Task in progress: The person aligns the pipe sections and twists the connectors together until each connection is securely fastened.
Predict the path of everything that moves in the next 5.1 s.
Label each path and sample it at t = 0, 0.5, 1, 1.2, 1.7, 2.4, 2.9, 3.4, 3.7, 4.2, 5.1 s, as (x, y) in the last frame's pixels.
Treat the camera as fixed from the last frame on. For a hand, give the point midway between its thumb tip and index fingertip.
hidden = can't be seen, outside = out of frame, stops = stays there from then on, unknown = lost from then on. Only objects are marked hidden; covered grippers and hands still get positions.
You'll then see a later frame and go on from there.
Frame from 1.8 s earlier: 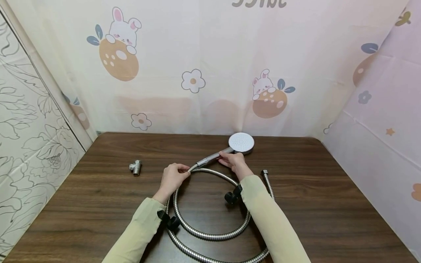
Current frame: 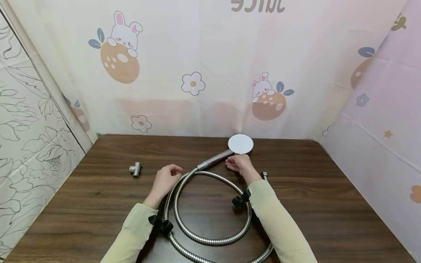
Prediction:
small metal angle valve: (136, 169) (136, 169) (136, 169) (136, 169) (136, 169) (136, 169) (136, 169) (137, 167) (137, 166) (139, 165) (140, 161)
left hand: (186, 173) (178, 171) (166, 168) (162, 167) (154, 165) (145, 167) (141, 169) (140, 166) (142, 165) (143, 166) (147, 160)
right hand: (235, 159) (238, 158) (246, 159) (249, 160) (256, 160) (266, 163) (270, 172) (270, 177) (269, 179) (264, 178) (252, 174)

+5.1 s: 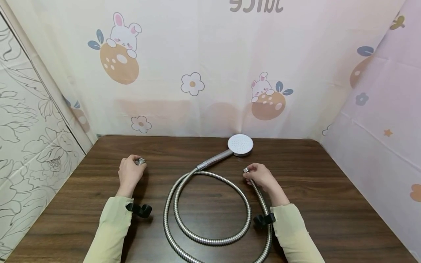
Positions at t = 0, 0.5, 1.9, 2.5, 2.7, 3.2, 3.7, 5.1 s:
small metal angle valve: (140, 161) (145, 158) (163, 154) (173, 155) (177, 154) (184, 154) (189, 155) (196, 156)
left hand: (147, 161) (154, 157) (171, 152) (181, 151) (184, 151) (191, 152) (196, 152) (202, 153)
right hand: (252, 174) (245, 172) (228, 169) (222, 166) (220, 166) (214, 167) (211, 166) (208, 163)

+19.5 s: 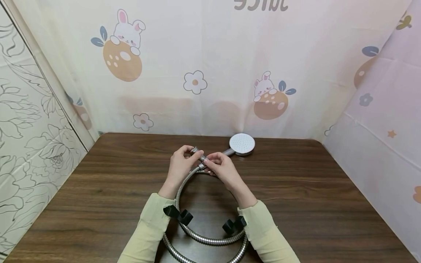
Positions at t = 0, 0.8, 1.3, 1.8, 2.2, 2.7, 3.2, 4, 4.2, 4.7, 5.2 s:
left hand: (206, 151) (206, 151) (206, 151) (206, 151) (207, 151) (207, 152) (205, 151) (203, 155) (202, 155) (199, 157) (199, 159)
right hand: (212, 160) (210, 162) (211, 160) (210, 161) (211, 161) (210, 161) (210, 165) (219, 176) (222, 180) stops

